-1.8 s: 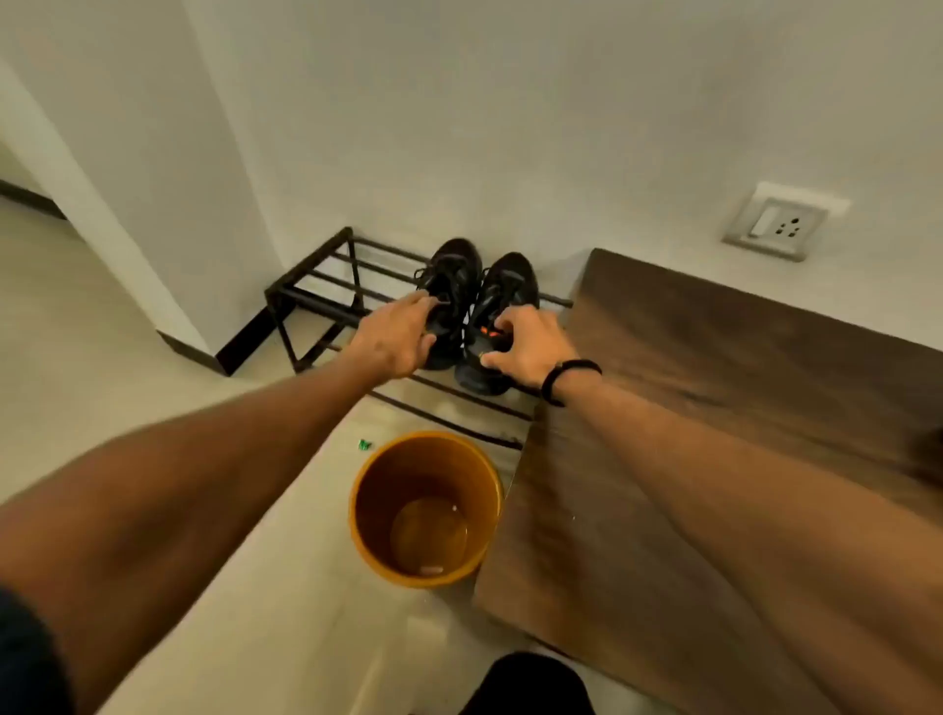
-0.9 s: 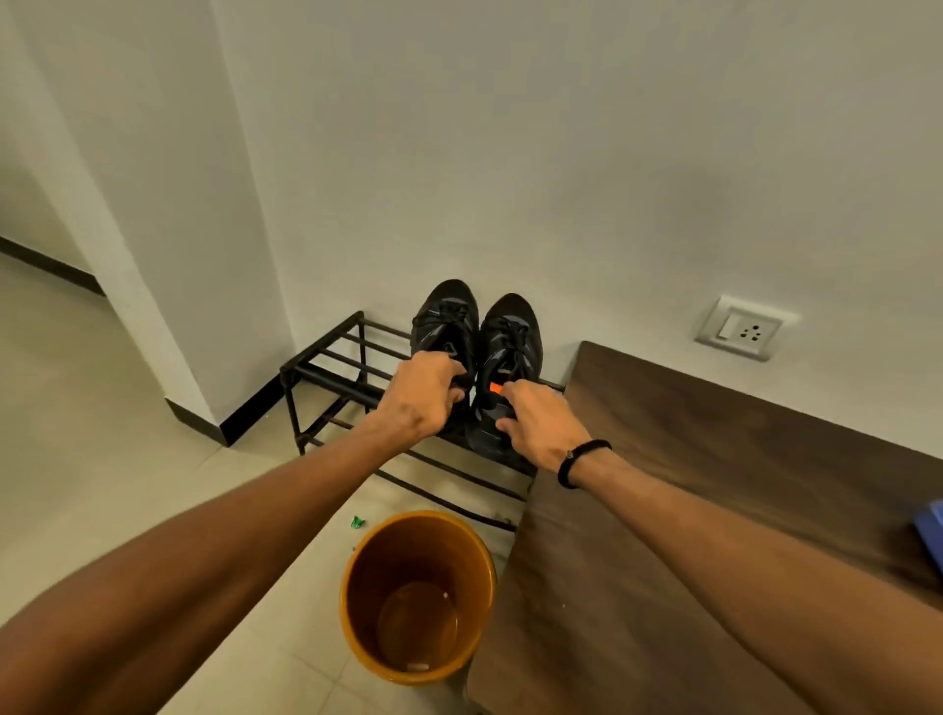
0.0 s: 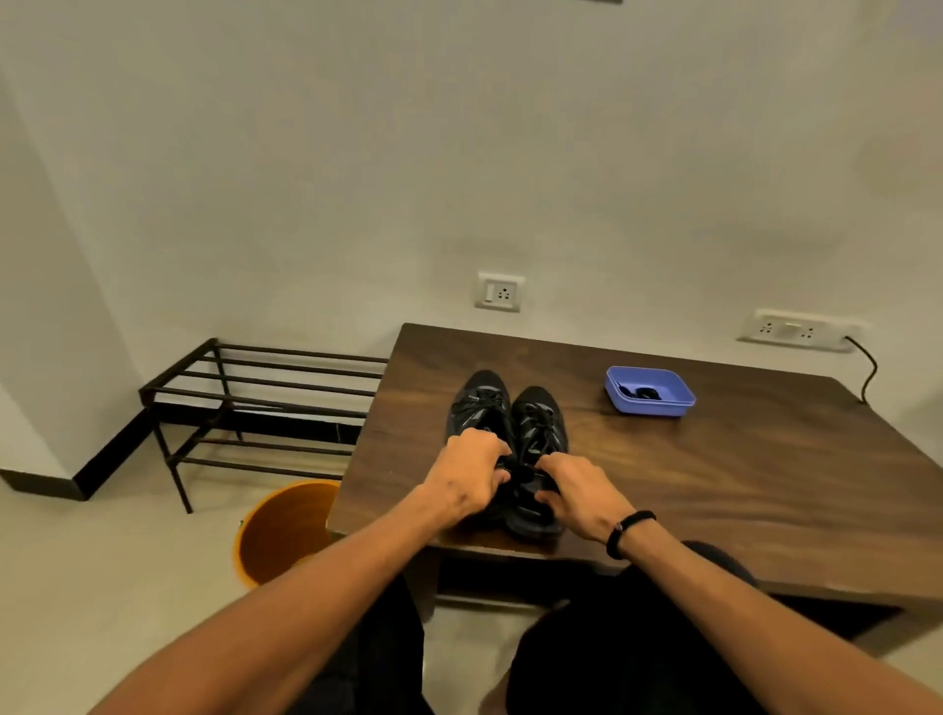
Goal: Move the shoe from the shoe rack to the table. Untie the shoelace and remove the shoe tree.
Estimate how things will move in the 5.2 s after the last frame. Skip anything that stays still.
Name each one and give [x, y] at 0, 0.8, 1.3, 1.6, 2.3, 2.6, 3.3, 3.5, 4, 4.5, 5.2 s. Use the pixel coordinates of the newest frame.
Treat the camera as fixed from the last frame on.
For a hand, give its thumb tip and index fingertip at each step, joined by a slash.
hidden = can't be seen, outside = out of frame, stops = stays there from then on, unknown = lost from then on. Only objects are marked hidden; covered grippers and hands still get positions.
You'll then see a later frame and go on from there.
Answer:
black sneaker with orange tongue tab: [477, 435] [503, 453] [551, 456] [538, 441] [544, 431] [542, 427] [540, 433] [546, 458] [554, 463] [551, 471] [549, 470]
black sneaker with orange tongue tab: [538, 454] [558, 444] [515, 403] [484, 422] [479, 408] stops
black shoelace: [479, 408] [496, 420] [566, 430] [537, 417] [544, 406] [543, 401] [545, 409] [549, 429] [549, 409] [563, 383] [575, 384]
left hand: [506, 472]/[509, 460] [499, 482]/[503, 462] [505, 449]/[477, 381] [506, 460]/[462, 393] [500, 463]/[473, 396] [518, 438]/[481, 411] [533, 400]/[523, 417] [543, 422]/[536, 436] [548, 391]/[541, 392] [542, 430]/[547, 415] [540, 425]/[542, 415]
right hand: [539, 492]/[538, 477] [518, 461]/[540, 435] [553, 388]/[544, 390] [526, 370]/[520, 371] [529, 481]/[549, 435] [524, 455]/[547, 428] [562, 398]/[548, 390] [555, 416]/[548, 414] [546, 399]/[552, 405] [574, 354]/[577, 359] [643, 333]/[641, 335]

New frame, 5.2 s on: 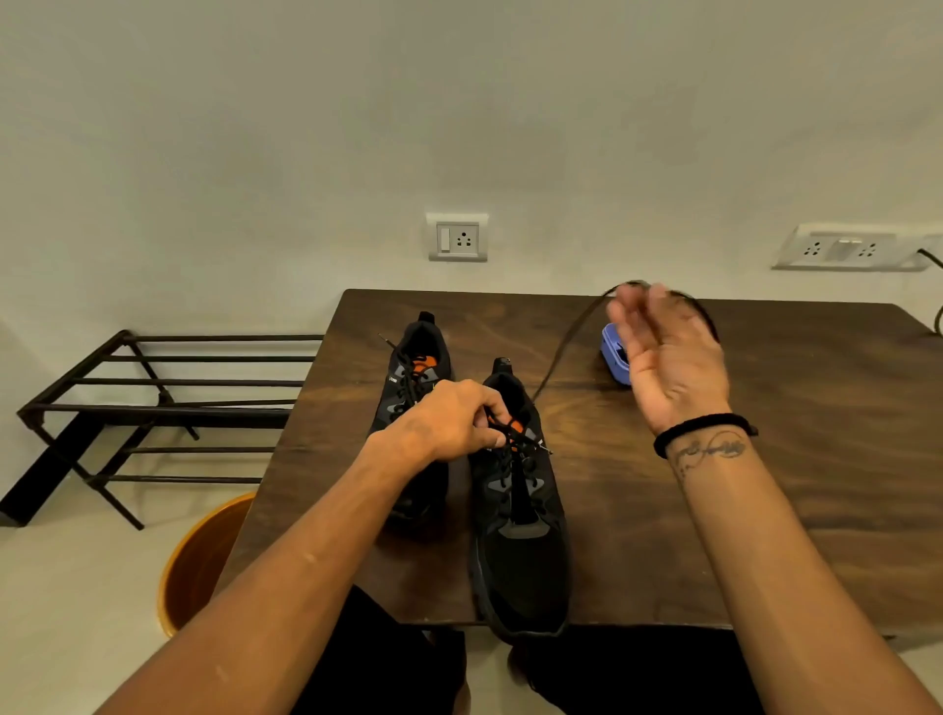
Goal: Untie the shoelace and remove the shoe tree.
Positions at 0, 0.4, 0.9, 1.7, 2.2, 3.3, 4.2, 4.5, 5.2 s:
black sneaker with orange tongue tab: [517, 504] [520, 509] [520, 508] [519, 511] [486, 507] stops
black shoelace: [548, 377] [520, 445] [520, 443] [517, 433] [500, 424] [492, 434] [500, 449] [494, 447] [505, 445]
left hand: [502, 440]/[504, 423] [513, 451]/[509, 429] [514, 446]/[517, 432] [502, 433]/[507, 427] [487, 421]/[482, 428] [470, 418]/[482, 387] [408, 344]/[389, 314] [476, 425]/[491, 426] [496, 420]/[488, 442]
right hand: [646, 295]/[645, 296] [524, 451]/[518, 433] [523, 438]/[523, 458] [518, 434]/[521, 415] [502, 429]/[507, 396] [518, 426]/[512, 387] [588, 418]/[590, 390] [501, 468]/[485, 415] [491, 474]/[510, 431]

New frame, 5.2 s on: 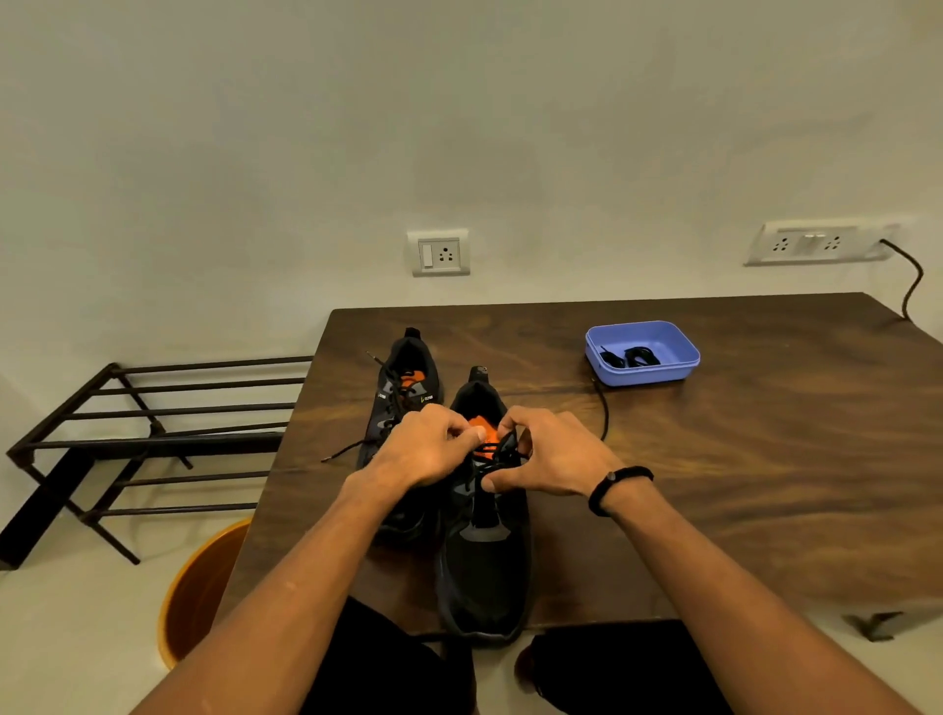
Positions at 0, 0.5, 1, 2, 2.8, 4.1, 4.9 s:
black shoelace: [495, 453] [481, 443] [497, 451] [468, 432] [455, 445] [477, 444] [491, 456]
left hand: [485, 428]/[479, 451] [460, 408]/[455, 425] [488, 440]/[483, 453] [401, 372]/[397, 376] [410, 379]/[388, 360] [468, 428]/[468, 437] [472, 432]/[469, 438]
right hand: [482, 482]/[499, 438] [490, 478]/[504, 431] [478, 481]/[497, 436] [483, 482]/[499, 430] [482, 481]/[498, 435] [479, 440]/[471, 425] [497, 422]/[490, 398]

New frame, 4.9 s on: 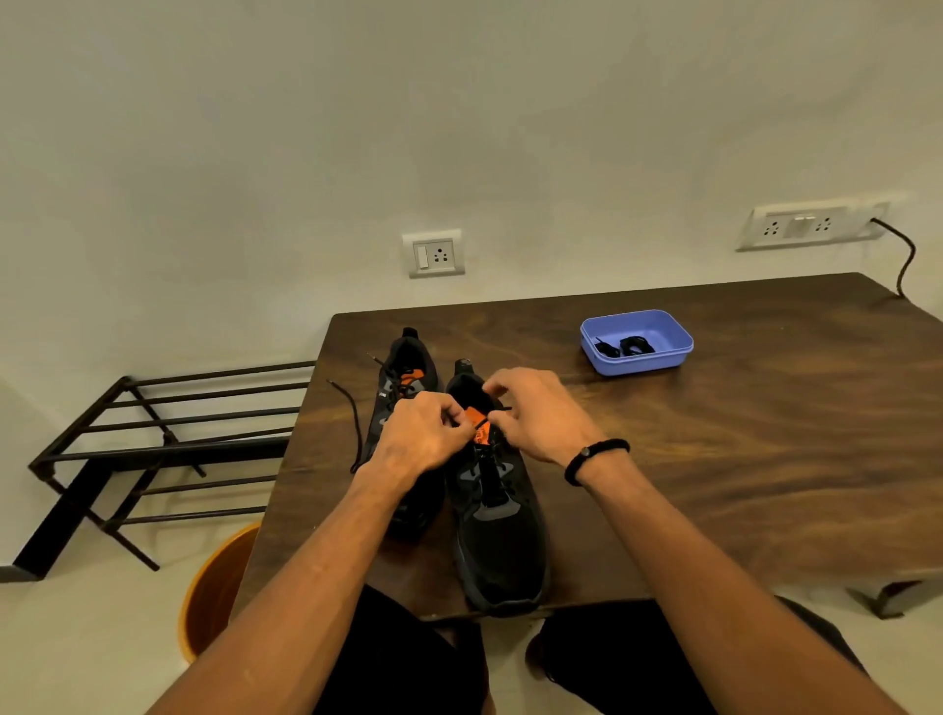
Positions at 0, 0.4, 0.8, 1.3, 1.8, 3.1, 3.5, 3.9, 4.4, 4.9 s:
black shoelace: [488, 447] [484, 446] [522, 443] [491, 456] [490, 457] [482, 442] [491, 451] [480, 439] [479, 438] [452, 448]
left hand: [469, 424]/[467, 430] [467, 420]/[464, 430] [466, 421]/[467, 429] [473, 429]/[468, 437] [494, 434]/[498, 435] [453, 402]/[456, 406] [494, 437]/[491, 441] [456, 399]/[451, 381] [452, 402]/[443, 404] [399, 399]/[379, 393]
right hand: [492, 414]/[484, 391] [489, 416]/[476, 417] [582, 377]/[568, 366] [519, 438]/[487, 426] [533, 448]/[499, 428] [538, 429]/[502, 427] [531, 430]/[498, 428] [528, 431]/[499, 428] [527, 430]/[499, 427] [516, 433]/[497, 427]

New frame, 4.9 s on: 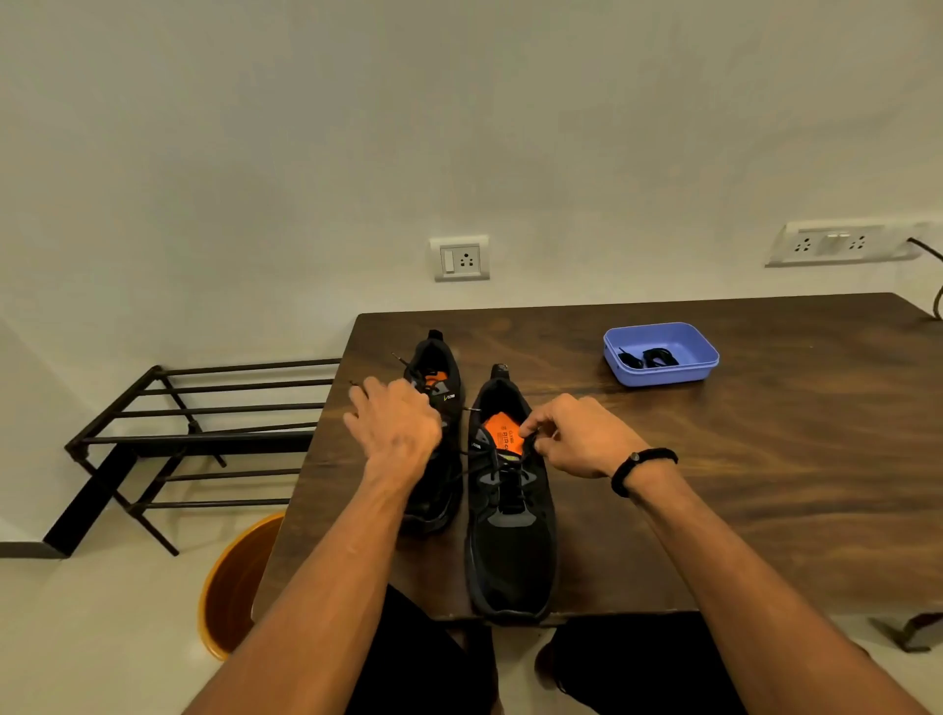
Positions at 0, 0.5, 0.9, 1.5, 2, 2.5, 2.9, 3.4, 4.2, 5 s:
black shoelace: [474, 451] [505, 458] [512, 453] [510, 450] [506, 450] [534, 425] [510, 452] [517, 437] [521, 463] [531, 458]
left hand: [425, 400]/[405, 393] [497, 439]/[495, 441] [490, 439]/[490, 441] [491, 436]/[490, 439] [492, 437]/[489, 439] [488, 440]/[492, 441] [497, 439]/[495, 438] [497, 440]/[499, 440] [523, 453]/[523, 460] [520, 449]/[515, 463]
right hand: [540, 439]/[520, 432] [505, 449]/[515, 476] [524, 436]/[543, 451] [519, 426]/[525, 444] [499, 444]/[494, 422] [597, 397]/[586, 413] [505, 442]/[502, 411] [534, 423]/[536, 437] [547, 460]/[504, 429] [553, 465]/[522, 439]

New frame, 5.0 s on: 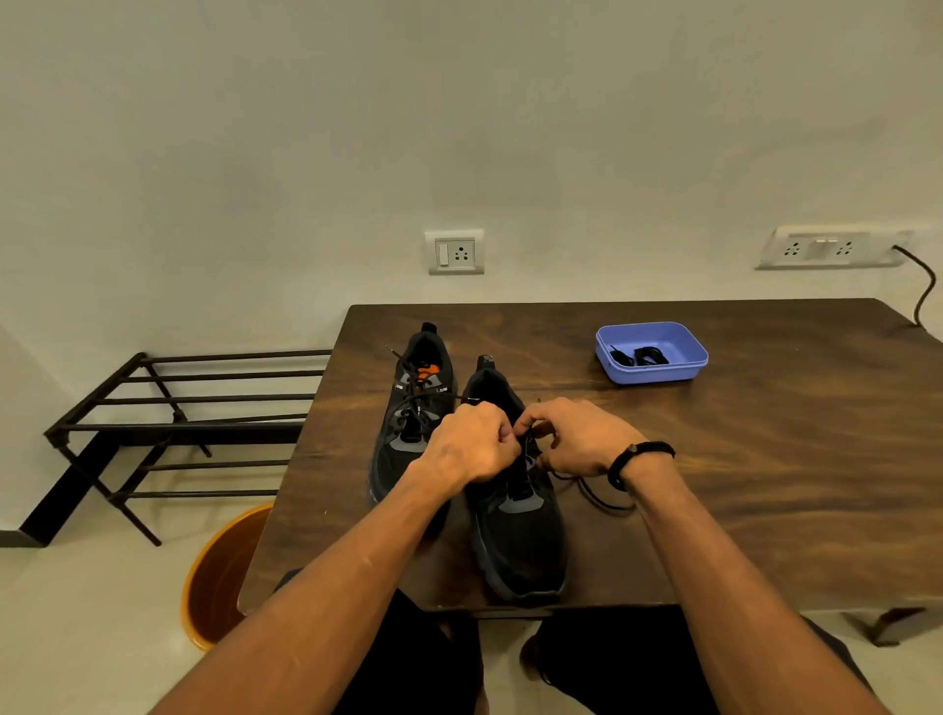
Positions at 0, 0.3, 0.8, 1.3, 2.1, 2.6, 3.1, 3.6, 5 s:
black shoelace: [523, 451] [530, 449] [524, 451] [520, 451] [514, 443] [509, 445] [520, 455] [503, 436] [475, 455]
left hand: [512, 442]/[507, 456] [506, 435]/[513, 439] [486, 417]/[482, 418] [501, 443]/[498, 448] [496, 418]/[498, 425] [506, 417]/[511, 360] [506, 450]/[546, 360] [470, 408]/[504, 353] [428, 387]/[433, 352]
right hand: [544, 459]/[514, 432] [561, 448]/[515, 431] [558, 448]/[511, 431] [547, 454]/[507, 436] [536, 448]/[515, 428] [534, 445]/[517, 430] [539, 448]/[518, 436] stops

